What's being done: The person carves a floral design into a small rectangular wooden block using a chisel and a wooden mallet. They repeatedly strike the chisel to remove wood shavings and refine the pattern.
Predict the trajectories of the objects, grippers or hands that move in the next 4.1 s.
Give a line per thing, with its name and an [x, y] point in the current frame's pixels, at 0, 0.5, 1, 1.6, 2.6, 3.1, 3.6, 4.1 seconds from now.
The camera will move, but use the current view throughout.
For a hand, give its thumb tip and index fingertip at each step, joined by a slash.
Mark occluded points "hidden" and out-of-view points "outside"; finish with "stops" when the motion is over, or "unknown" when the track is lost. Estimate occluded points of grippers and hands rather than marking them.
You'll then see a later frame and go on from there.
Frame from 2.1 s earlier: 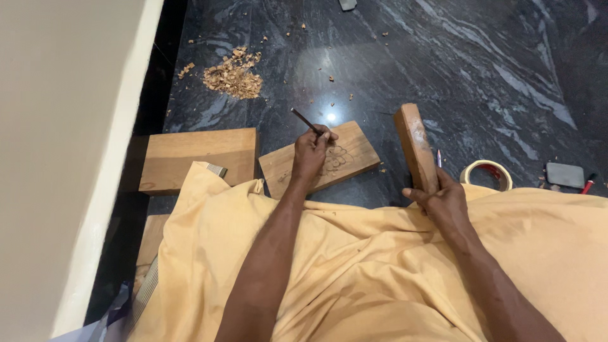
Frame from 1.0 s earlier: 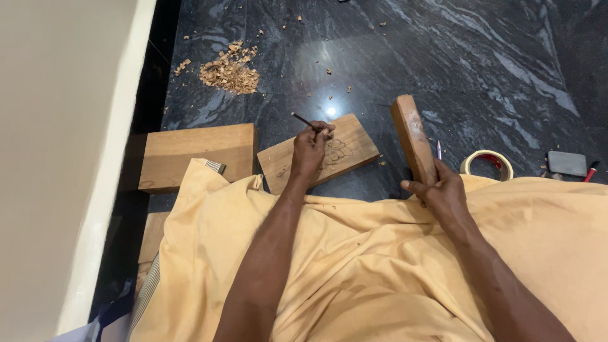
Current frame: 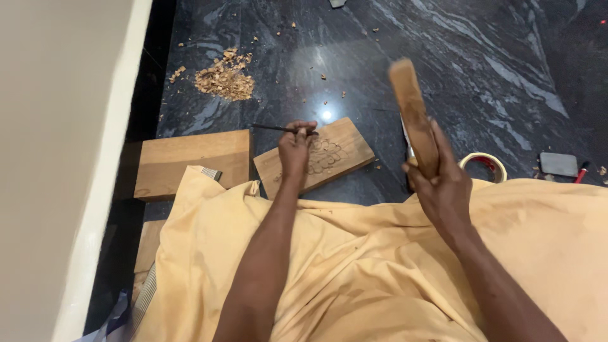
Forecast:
thin dark metal chisel: [284, 129] [295, 127] [298, 128] hidden [295, 129] [308, 131] [317, 132] [270, 128]
long wooden mallet: [415, 121] [401, 142] [401, 141] [337, 128] [392, 139] [383, 135] [374, 96] [391, 132]
left hand: [305, 129]/[311, 124] [312, 130]/[317, 131] [314, 132]/[319, 135] [323, 141]/[323, 143] [311, 133]/[319, 137] [318, 136]/[322, 137] [321, 140]/[324, 143] [289, 128]/[294, 127]
right hand: [403, 168]/[435, 123] [398, 183]/[418, 145] [397, 184]/[418, 144] [385, 145]/[366, 110] [386, 182]/[406, 145] [382, 180]/[401, 136] [377, 149]/[405, 94] [382, 172]/[399, 142]

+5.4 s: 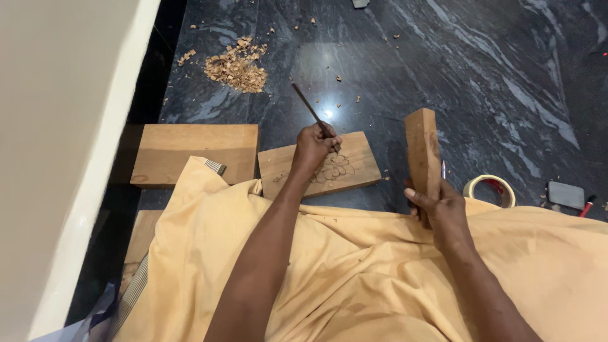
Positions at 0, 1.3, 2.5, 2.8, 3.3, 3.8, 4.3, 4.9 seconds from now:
thin dark metal chisel: [316, 118] [339, 105] [351, 123] [328, 96] [318, 96] [369, 112] [373, 114] [384, 124]
long wooden mallet: [424, 161] [414, 154] [402, 66] [408, 156] [375, 140] [415, 164] [413, 162] [498, 108]
left hand: [334, 136]/[335, 132] [340, 135]/[341, 135] [347, 155]/[348, 154] [338, 128]/[340, 126] [333, 122]/[334, 115] [356, 137]/[363, 135] [358, 140]/[365, 138] [359, 146]/[366, 148]
right hand: [406, 192]/[411, 183] [398, 189]/[405, 179] [428, 108]/[428, 61] [388, 187]/[404, 182] [359, 169]/[377, 155] [401, 199]/[416, 191] [400, 195]/[414, 191] [460, 160]/[486, 161]

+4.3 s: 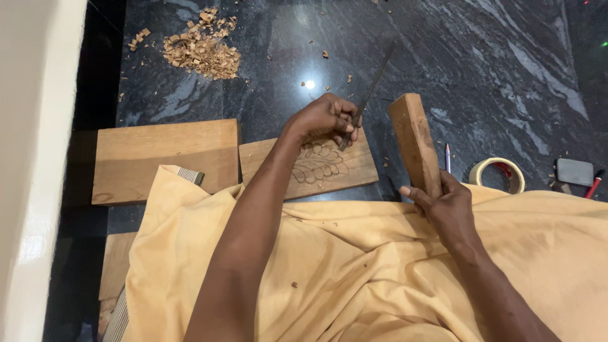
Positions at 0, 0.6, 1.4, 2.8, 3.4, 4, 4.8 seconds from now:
thin dark metal chisel: [368, 96] [381, 107] [380, 121] [317, 128] [321, 133] [311, 121] [321, 126]
long wooden mallet: [416, 150] [520, 87] [453, 102] [460, 145] [465, 143] [467, 140] [474, 139]
left hand: [352, 127]/[360, 125] [353, 134]/[362, 135] [354, 144]/[359, 143] [337, 145]/[341, 143] [338, 146]/[344, 149] [332, 141]/[337, 140] [335, 147]/[342, 147]
right hand: [403, 188]/[417, 182] [472, 149]/[504, 150] [458, 150]/[486, 102] [438, 198]/[462, 158] [442, 197]/[469, 159] [443, 193]/[462, 168] [452, 194]/[468, 166]

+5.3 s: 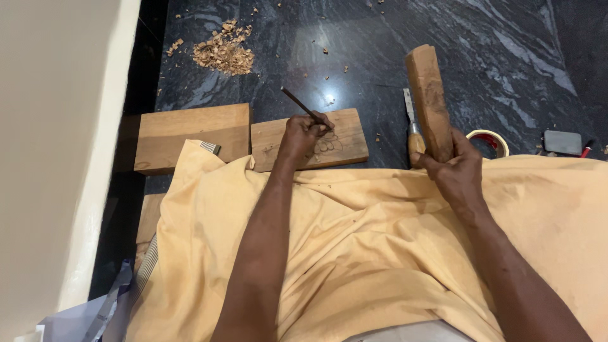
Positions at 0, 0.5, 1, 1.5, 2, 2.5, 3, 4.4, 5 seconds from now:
thin dark metal chisel: [307, 109] [322, 122] [311, 117] [301, 111] [311, 107] [316, 109] [308, 105] [337, 119] [292, 102]
long wooden mallet: [430, 105] [398, 56] [347, 121] [421, 116] [413, 118] [411, 109] [413, 49] [399, 139] [384, 155]
left hand: [322, 124]/[329, 123] [326, 133]/[331, 128] [331, 134]/[331, 127] [320, 126]/[326, 125] [321, 126]/[328, 127] [324, 125]/[332, 126] [323, 124]/[331, 124] [338, 124]/[340, 120] [315, 109]/[318, 110]
right hand: [414, 155]/[432, 130] [403, 116]/[447, 63] [386, 152]/[376, 103] [407, 161]/[436, 121] [402, 163]/[429, 121] [401, 156]/[433, 107] [389, 106]/[452, 35] [386, 168]/[394, 167] [375, 173]/[381, 169]

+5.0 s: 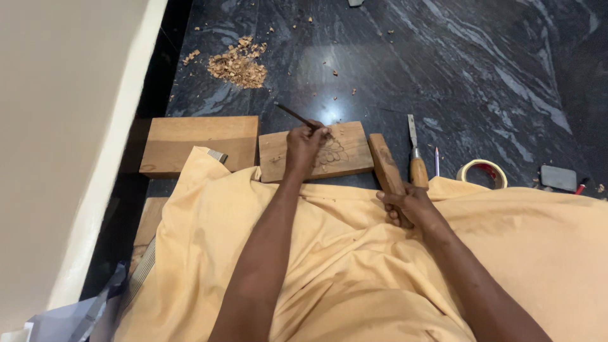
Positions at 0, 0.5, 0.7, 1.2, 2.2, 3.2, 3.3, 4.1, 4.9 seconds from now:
thin dark metal chisel: [303, 120] [313, 120] [312, 118] [315, 116] [336, 137] [295, 99] [306, 99] [312, 116] [314, 120]
long wooden mallet: [389, 177] [390, 177] [390, 177] [391, 177] [374, 89] [381, 137] [383, 139] [385, 153] [386, 153]
left hand: [325, 128]/[328, 129] [331, 130]/[334, 134] [330, 128]/[334, 132] [332, 128]/[336, 133] [342, 143]/[340, 144] [319, 113]/[321, 110] [324, 117]/[327, 117] [327, 125]/[330, 133] [330, 130]/[332, 136]
right hand: [380, 194]/[386, 191] [380, 194]/[385, 188] [380, 195]/[385, 188] [380, 195]/[385, 188] [391, 140]/[395, 94] [365, 162]/[377, 161] [371, 170]/[384, 167] [374, 181]/[384, 180] [376, 183]/[386, 178]

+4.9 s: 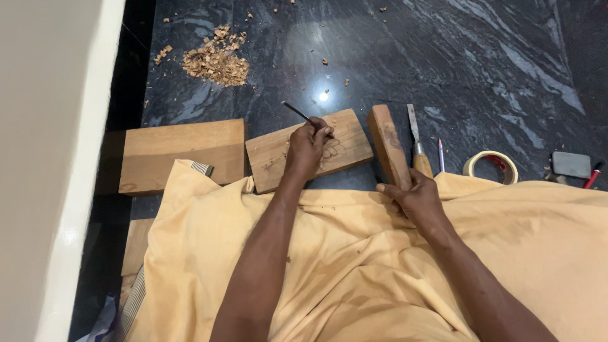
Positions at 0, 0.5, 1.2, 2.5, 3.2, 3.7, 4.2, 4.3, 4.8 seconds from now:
thin dark metal chisel: [308, 119] [310, 120] [330, 132] [300, 122] [309, 120] [327, 129] [278, 118] [279, 118] [307, 93]
long wooden mallet: [390, 152] [395, 139] [413, 91] [419, 151] [438, 103] [344, 65] [395, 160] [390, 155] [385, 156]
left hand: [326, 129]/[330, 134] [328, 129]/[330, 132] [330, 132]/[331, 131] [321, 128]/[327, 133] [325, 130]/[329, 134] [331, 135]/[337, 135] [304, 121]/[306, 120] [306, 121]/[308, 122] [324, 114]/[327, 113]
right hand: [380, 187]/[391, 179] [385, 180]/[407, 153] [398, 147]/[423, 107] [398, 184]/[408, 181] [408, 154]/[436, 133] [389, 115]/[384, 66] [382, 188]/[391, 190] [377, 185]/[384, 184] [374, 184]/[382, 182]

